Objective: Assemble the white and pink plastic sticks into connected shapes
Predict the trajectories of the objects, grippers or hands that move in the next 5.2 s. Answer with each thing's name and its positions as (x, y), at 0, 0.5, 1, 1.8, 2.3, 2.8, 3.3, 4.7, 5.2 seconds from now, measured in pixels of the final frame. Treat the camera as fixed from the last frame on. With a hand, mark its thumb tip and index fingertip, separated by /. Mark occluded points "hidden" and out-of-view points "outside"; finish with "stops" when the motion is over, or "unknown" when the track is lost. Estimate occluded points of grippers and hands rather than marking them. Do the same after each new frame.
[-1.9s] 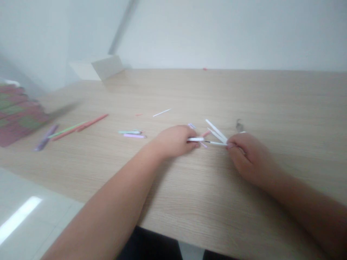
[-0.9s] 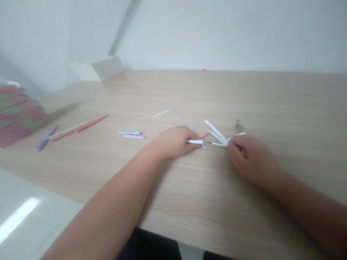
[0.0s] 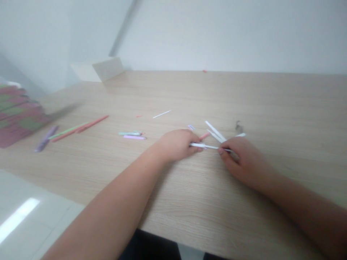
thin white pen refill: (218, 148) (218, 148) (217, 150) (226, 149) (221, 154) (222, 155) (234, 143) (229, 145) (229, 144)
white pen barrel: (192, 144) (193, 145) (194, 145) (197, 144) (200, 145) (200, 144) (192, 135) (192, 129) (195, 142)
left hand: (202, 150)/(200, 149) (202, 149)/(200, 149) (203, 149)/(200, 149) (205, 147)/(203, 147) (207, 147)/(210, 148) (205, 145)/(206, 146) (199, 136)/(208, 133) (193, 133)/(197, 128) (198, 141)/(195, 146)
right hand: (220, 150)/(220, 154) (220, 150)/(220, 155) (219, 152)/(218, 156) (228, 150)/(226, 151) (223, 161)/(218, 158) (223, 162)/(218, 160) (237, 136)/(235, 142) (232, 139)/(232, 147) (232, 137)/(232, 146)

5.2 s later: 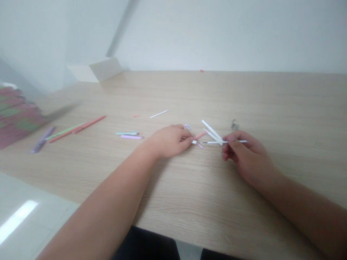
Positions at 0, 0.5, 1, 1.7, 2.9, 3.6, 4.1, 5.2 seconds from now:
thin white pen refill: (224, 142) (244, 127) (234, 130) (229, 130) (235, 128) (233, 130) stops
white pen barrel: (191, 141) (187, 141) (186, 135) hidden hidden hidden hidden hidden
white pen: (213, 131) (213, 131) (212, 130) (205, 138) (200, 131) (189, 120) (184, 119) (169, 134)
pink pen: (197, 138) (193, 143) (193, 138) (194, 142) (182, 141) stops
left hand: (194, 140)/(191, 145) (192, 144)/(191, 145) (187, 136)/(186, 137) (196, 134)/(196, 130) (191, 126)/(192, 127) (189, 117)/(182, 113) (185, 111)/(181, 108) (168, 103)/(173, 109)
right hand: (226, 135)/(227, 144) (223, 139)/(222, 137) (223, 142)/(219, 140) (222, 147)/(213, 144) (221, 144)/(217, 141) (222, 144)/(218, 146) stops

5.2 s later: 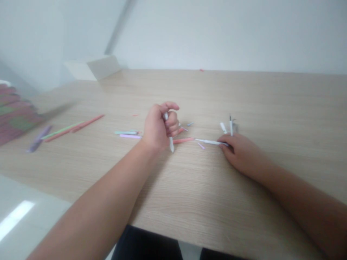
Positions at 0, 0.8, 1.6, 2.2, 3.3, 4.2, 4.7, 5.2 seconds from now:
thin white pen refill: (232, 129) (231, 129) (238, 129) (218, 154) (241, 153) (236, 153) (232, 152) (228, 156)
white pen: (169, 134) (174, 134) (173, 134) (178, 148) (179, 151) (197, 163) stops
left hand: (169, 102)/(174, 108) (177, 102)/(177, 114) (176, 101)/(177, 116) (205, 127)/(203, 130) (202, 122)/(202, 131) (197, 152)/(205, 149) (197, 168)/(196, 165) (195, 168)/(196, 165)
right hand: (221, 144)/(217, 146) (220, 145)/(217, 147) (221, 144)/(218, 136) (224, 179)/(217, 184) (222, 149)/(216, 151) (216, 149)/(216, 154) (215, 148)/(220, 163) (210, 156)/(220, 168)

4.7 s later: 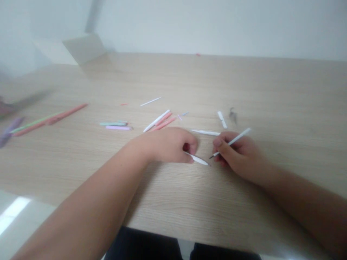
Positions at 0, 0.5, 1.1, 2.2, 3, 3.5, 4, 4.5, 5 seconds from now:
thin white pen refill: (231, 142) (226, 146) (226, 147) (226, 147) (227, 145) (226, 147) (225, 149) stops
white pen: (191, 156) (190, 156) (191, 156) (192, 157) (192, 157) (193, 157) (193, 157) (197, 156) (200, 156)
left hand: (192, 161)/(192, 157) (191, 161)/(191, 157) (192, 161)/(191, 157) (192, 161)/(190, 157) (192, 161)/(190, 157) (192, 161)/(190, 157) (193, 161)/(189, 157) (197, 160)/(192, 157) (201, 159)/(195, 156)
right hand: (212, 139)/(217, 154) (207, 147)/(217, 159) (206, 148)/(216, 161) (206, 148)/(216, 160) (208, 145)/(215, 158) (207, 147)/(213, 158) (207, 149)/(213, 159) (205, 148)/(210, 158) (205, 150)/(209, 158)

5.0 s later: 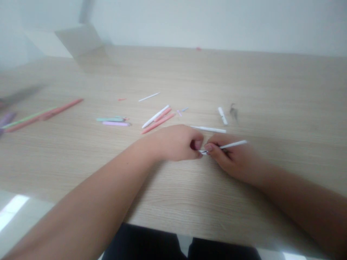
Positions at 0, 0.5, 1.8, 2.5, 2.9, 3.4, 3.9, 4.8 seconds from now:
thin white pen refill: (224, 147) (223, 150) (225, 146) (225, 145) (230, 141) (245, 128) (244, 125) (224, 132)
white pen: (200, 152) (201, 152) (201, 152) (201, 153) (200, 152) (207, 150) (200, 147) (187, 153)
left hand: (201, 155)/(195, 153) (201, 155)/(194, 153) (201, 155)/(195, 153) (201, 155)/(195, 153) (200, 154)/(196, 152) (208, 150)/(200, 151) (199, 142)/(203, 148) (200, 132)/(201, 131)
right hand: (205, 146)/(209, 155) (206, 148)/(208, 156) (206, 145)/(211, 154) (207, 144)/(212, 155) (210, 139)/(215, 151) (229, 118)/(221, 131) (228, 116)/(220, 127) (212, 139)/(207, 128)

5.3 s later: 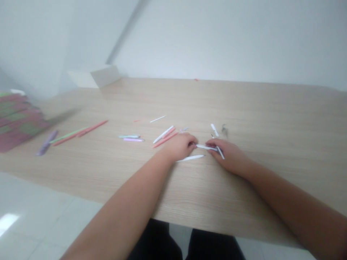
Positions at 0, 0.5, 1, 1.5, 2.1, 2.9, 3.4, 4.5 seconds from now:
thin white pen refill: (218, 147) (218, 147) (221, 145) (220, 144) (219, 146) (230, 141) (236, 141) (198, 149)
white pen barrel: (204, 147) (203, 146) (205, 143) (203, 143) (202, 143) (193, 134) (194, 143) (180, 117)
left hand: (197, 146)/(197, 147) (193, 145)/(195, 145) (195, 143)/(196, 139) (196, 141)/(194, 139) (197, 142)/(197, 139) (186, 133)/(185, 131) (190, 145)/(193, 140) (176, 121)/(178, 119)
right hand: (211, 150)/(206, 146) (210, 149)/(206, 146) (212, 145)/(208, 143) (211, 146)/(208, 143) (209, 148)/(206, 144) (219, 136)/(223, 142) (222, 136)/(227, 146) (187, 156)/(190, 153)

